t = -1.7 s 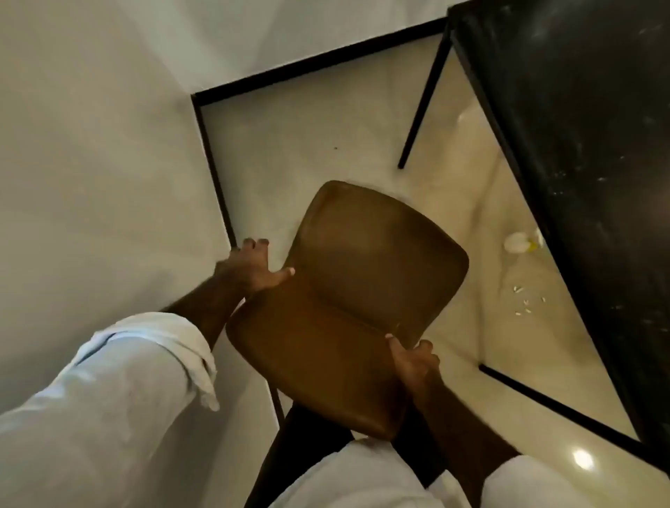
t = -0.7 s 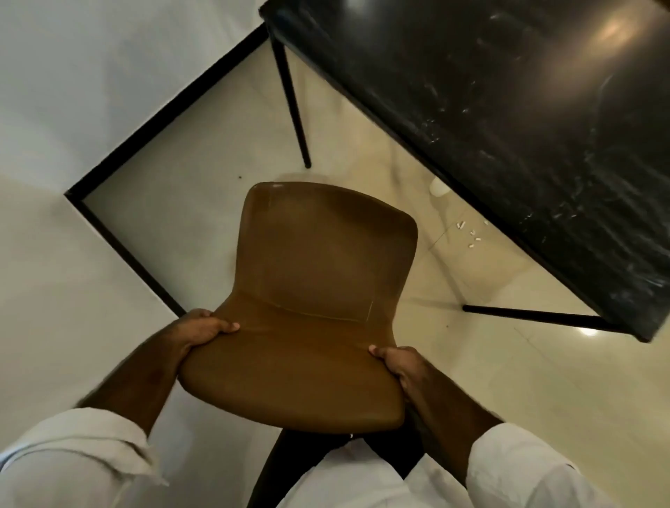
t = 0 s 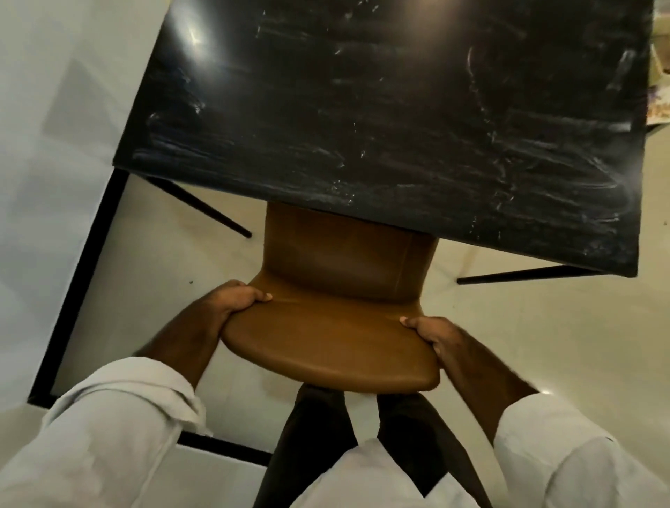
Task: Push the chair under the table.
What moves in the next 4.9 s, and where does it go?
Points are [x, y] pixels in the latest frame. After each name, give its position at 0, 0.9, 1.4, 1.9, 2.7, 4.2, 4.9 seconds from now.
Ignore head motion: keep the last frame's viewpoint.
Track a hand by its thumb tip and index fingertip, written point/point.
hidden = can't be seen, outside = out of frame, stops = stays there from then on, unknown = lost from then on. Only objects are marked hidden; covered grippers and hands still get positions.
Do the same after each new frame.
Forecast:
brown chair with black legs: [337, 299] [341, 261] [340, 261] [346, 258] hidden hidden hidden
left hand: [273, 298]/[257, 303] [283, 245]/[269, 247] [281, 244]/[268, 248] [304, 238]/[290, 224] outside outside outside
right hand: [397, 319]/[409, 331] [398, 269]/[411, 280] [398, 269]/[412, 280] [414, 264]/[436, 262] outside outside outside

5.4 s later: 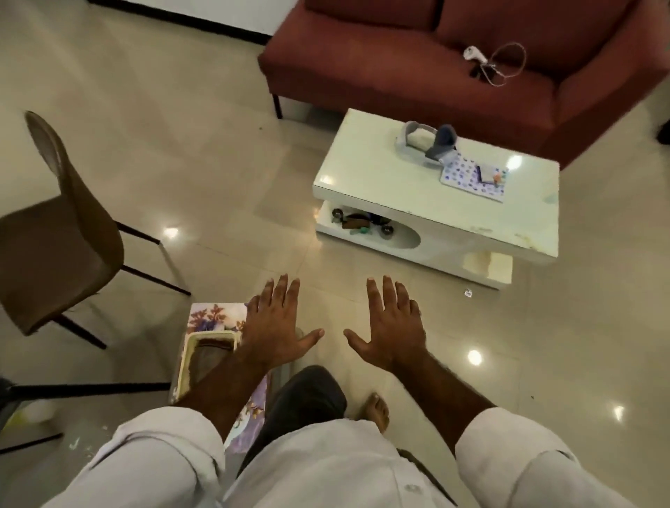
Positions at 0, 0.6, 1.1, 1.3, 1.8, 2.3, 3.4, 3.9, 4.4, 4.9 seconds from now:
brown chair with black legs: [65, 241] [65, 241] [65, 241] [65, 241] [65, 241] [86, 223] [82, 238] [16, 268] outside [20, 288]
left hand: [325, 327]/[294, 276] [242, 198]/[200, 184] [151, 142]/[106, 150] [109, 127]/[63, 143] outside [20, 201]/[34, 243] [36, 206]/[52, 216] outside outside outside
right hand: [344, 329]/[373, 280] [249, 191]/[255, 153] [159, 132]/[152, 104] [118, 124]/[106, 101] outside [13, 163]/[5, 160] [15, 164]/[34, 164] outside outside outside

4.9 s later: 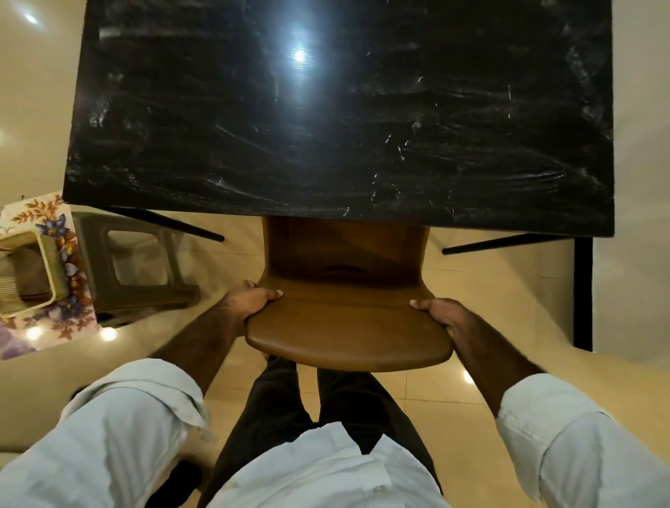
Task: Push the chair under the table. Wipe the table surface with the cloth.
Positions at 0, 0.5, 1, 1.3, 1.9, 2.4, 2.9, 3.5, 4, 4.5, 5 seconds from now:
brown chair with black legs: [348, 288] [348, 289] [344, 290] [343, 284] [342, 265] [339, 233] stops
left hand: [283, 291]/[263, 290] [285, 289]/[265, 288] [280, 293]/[262, 291] [281, 294]/[261, 292] [292, 328]/[279, 304] [217, 424]/[207, 357] outside outside outside outside outside
right hand: [406, 304]/[421, 315] [407, 303]/[421, 311] [411, 308]/[422, 315] [406, 306]/[417, 314] [381, 332]/[413, 316] [276, 422]/[326, 366] outside/[43, 405] outside outside outside outside

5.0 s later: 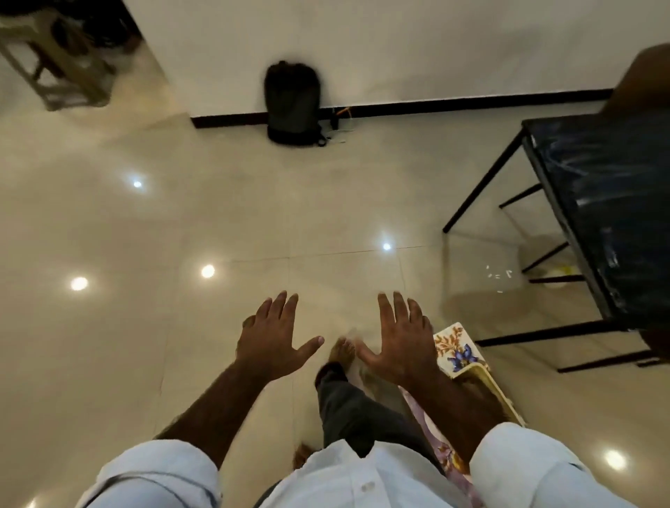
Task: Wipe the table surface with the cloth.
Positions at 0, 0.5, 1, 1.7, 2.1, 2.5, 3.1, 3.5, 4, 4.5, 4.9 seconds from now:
folded tan cloth with red edge: [477, 408] [477, 408] [477, 408] [477, 408] [477, 408] [473, 413] [495, 411] [589, 363] [659, 259] [654, 255] [649, 266]
left hand: [324, 336]/[293, 291] [411, 214]/[404, 184] [471, 190]/[489, 183] [501, 317]/[532, 334] [497, 383]/[509, 417] [486, 412]/[494, 442] [498, 396]/[506, 420] [598, 351]/[616, 370] outside [651, 225]/[664, 223] [600, 224]/[662, 222]
right hand: [354, 339]/[383, 293] [424, 228]/[461, 221] [469, 206]/[507, 234] [510, 330]/[518, 375] [496, 390]/[482, 403] [483, 388]/[465, 407] [496, 396]/[486, 410] [590, 374]/[608, 394] outside outside [632, 235]/[665, 251]

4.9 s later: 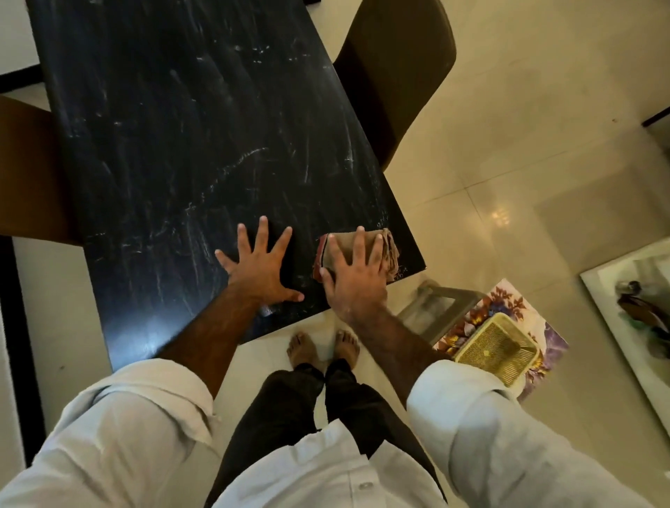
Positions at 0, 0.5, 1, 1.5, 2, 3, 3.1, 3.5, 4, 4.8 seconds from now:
folded tan cloth with red edge: [357, 255] [375, 235] [380, 264] [364, 276] [351, 220] [335, 268] [333, 241] [302, 285] [278, 254] [248, 261]
left hand: [306, 300]/[288, 227] [307, 298]/[284, 222] [306, 298]/[285, 221] [304, 298]/[284, 221] [303, 298]/[285, 222] [245, 297]/[233, 227] [237, 301]/[232, 229] [234, 302]/[229, 231] [235, 302]/[229, 230] [250, 298]/[224, 231]
right hand: [321, 272]/[333, 236] [346, 248]/[357, 216] [352, 280]/[364, 246] [335, 295]/[346, 260] [322, 237]/[330, 205] [305, 287]/[316, 252] [300, 253]/[315, 221] [270, 310]/[277, 273] [247, 280]/[249, 244] [259, 245]/[258, 215]

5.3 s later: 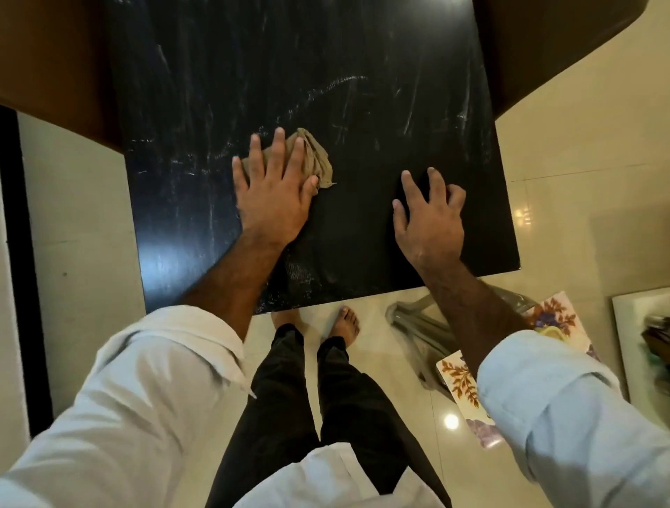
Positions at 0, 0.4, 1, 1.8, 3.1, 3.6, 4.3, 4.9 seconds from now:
folded tan cloth with red edge: [287, 164] [290, 248] [283, 264] [298, 271] [231, 295] [226, 261] [214, 254] [278, 238]
left hand: [310, 176]/[292, 139] [309, 265]/[302, 223] [303, 281]/[298, 238] [321, 287]/[313, 247] [253, 307]/[236, 270] [257, 269]/[234, 228] [244, 267]/[229, 222] [309, 255]/[305, 209]
right hand: [396, 202]/[411, 172] [398, 205]/[421, 177] [398, 206]/[420, 178] [418, 205]/[424, 176] [441, 224]/[445, 203] [437, 229]/[443, 203] [431, 229]/[442, 205] [431, 230]/[443, 206]

